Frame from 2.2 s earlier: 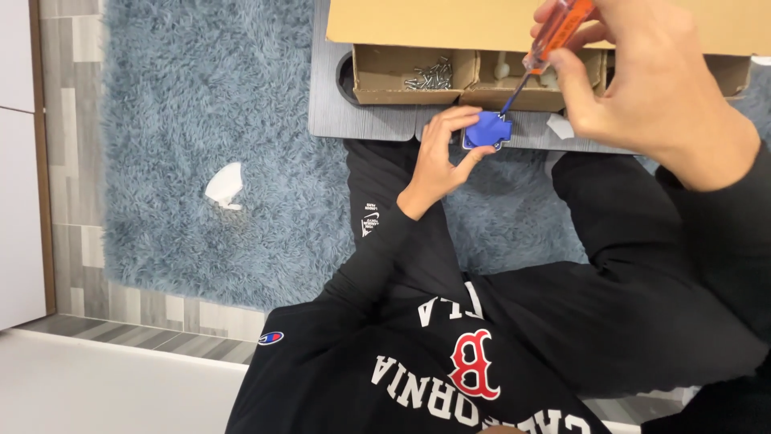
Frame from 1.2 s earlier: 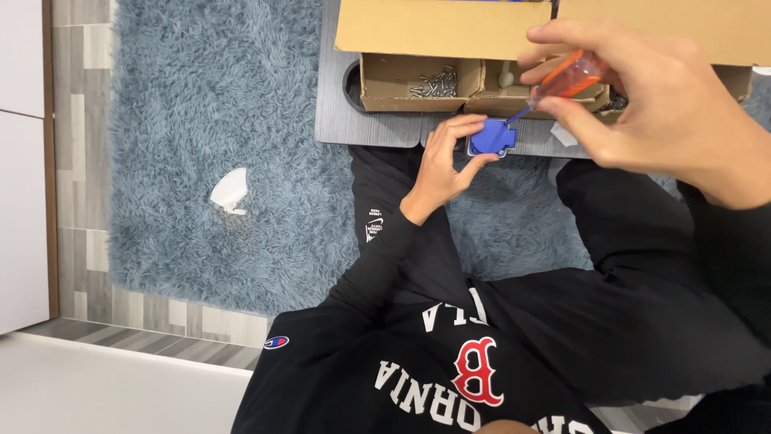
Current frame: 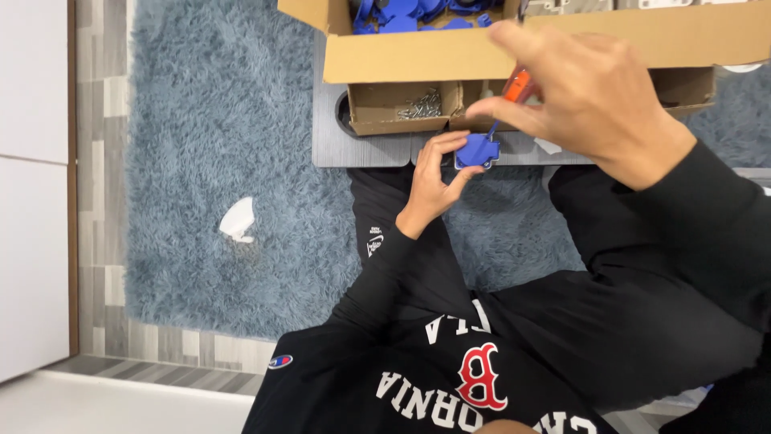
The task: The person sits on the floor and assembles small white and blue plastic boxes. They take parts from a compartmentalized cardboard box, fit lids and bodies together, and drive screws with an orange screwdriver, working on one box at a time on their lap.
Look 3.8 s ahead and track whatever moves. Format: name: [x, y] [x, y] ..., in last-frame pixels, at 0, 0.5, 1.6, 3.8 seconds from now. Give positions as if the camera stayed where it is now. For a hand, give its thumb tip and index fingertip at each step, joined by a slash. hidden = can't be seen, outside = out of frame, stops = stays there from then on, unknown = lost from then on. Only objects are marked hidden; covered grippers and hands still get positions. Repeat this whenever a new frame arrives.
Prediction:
right hand: [467, 111]/[499, 38] [496, 97]/[485, 38] [480, 117]/[489, 33] unknown

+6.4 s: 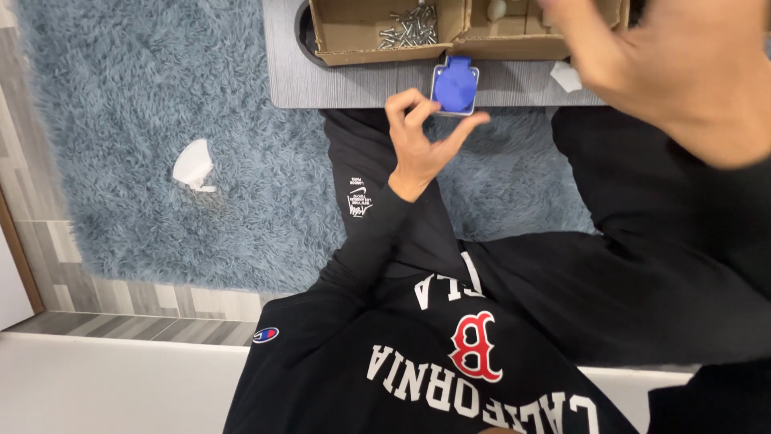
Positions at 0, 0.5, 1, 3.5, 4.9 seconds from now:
orange-handled screwdriver: hidden [596, 41] [568, 60] [435, 79] [430, 80]
small silver screw: hidden [408, 75] [402, 95] hidden hidden
left hand: [482, 116]/[435, 107] [408, 91]/[398, 57] [409, 95]/[406, 85] [437, 83]/[412, 85] [451, 98]/[437, 83]

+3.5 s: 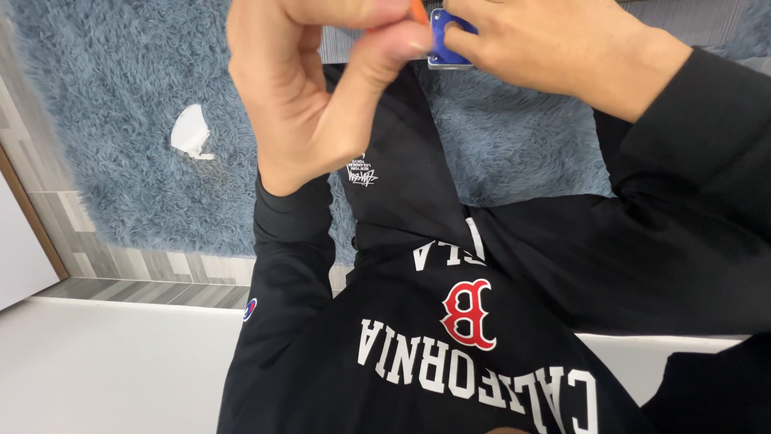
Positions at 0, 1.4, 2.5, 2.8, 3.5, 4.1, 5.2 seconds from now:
orange-handled screwdriver: [418, 11] [413, 14] [422, 9] [436, 13] [436, 16] [447, 29] [432, 2]
left hand: [421, 17]/[389, 21] [438, 35]/[423, 18] [450, 34]/[435, 3] [426, 32]/outside [435, 33]/outside [415, 24]/outside [459, 37]/outside
right hand: [477, 10]/[482, 22] [478, 14]/[489, 32] [473, 11]/[455, 15] [479, 24]/[476, 28] [472, 18]/[456, 18] [477, 22]/[487, 31] [472, 21]/[462, 22]

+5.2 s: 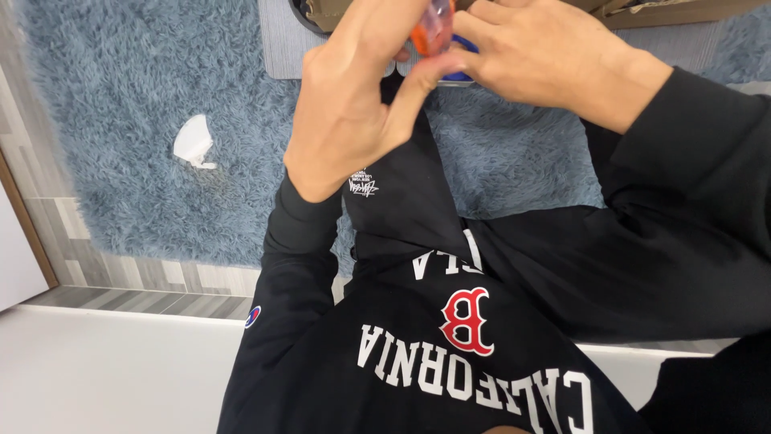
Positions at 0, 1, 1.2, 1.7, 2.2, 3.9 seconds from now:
orange-handled screwdriver: [432, 29] outside outside outside [264, 27] [259, 54]
blue and white plastic box: [458, 64] [447, 57] stops
small silver screw: hidden hidden hidden hidden outside [446, 52]
left hand: [456, 60]/outside outside outside outside [292, 49]/[108, 50] [303, 61]/[69, 39]
right hand: [468, 47]/[459, 47] [470, 72]/[464, 49] [475, 64]/[463, 49] [471, 91]/[458, 44] [451, 11]/outside [450, 63]/[478, 59]

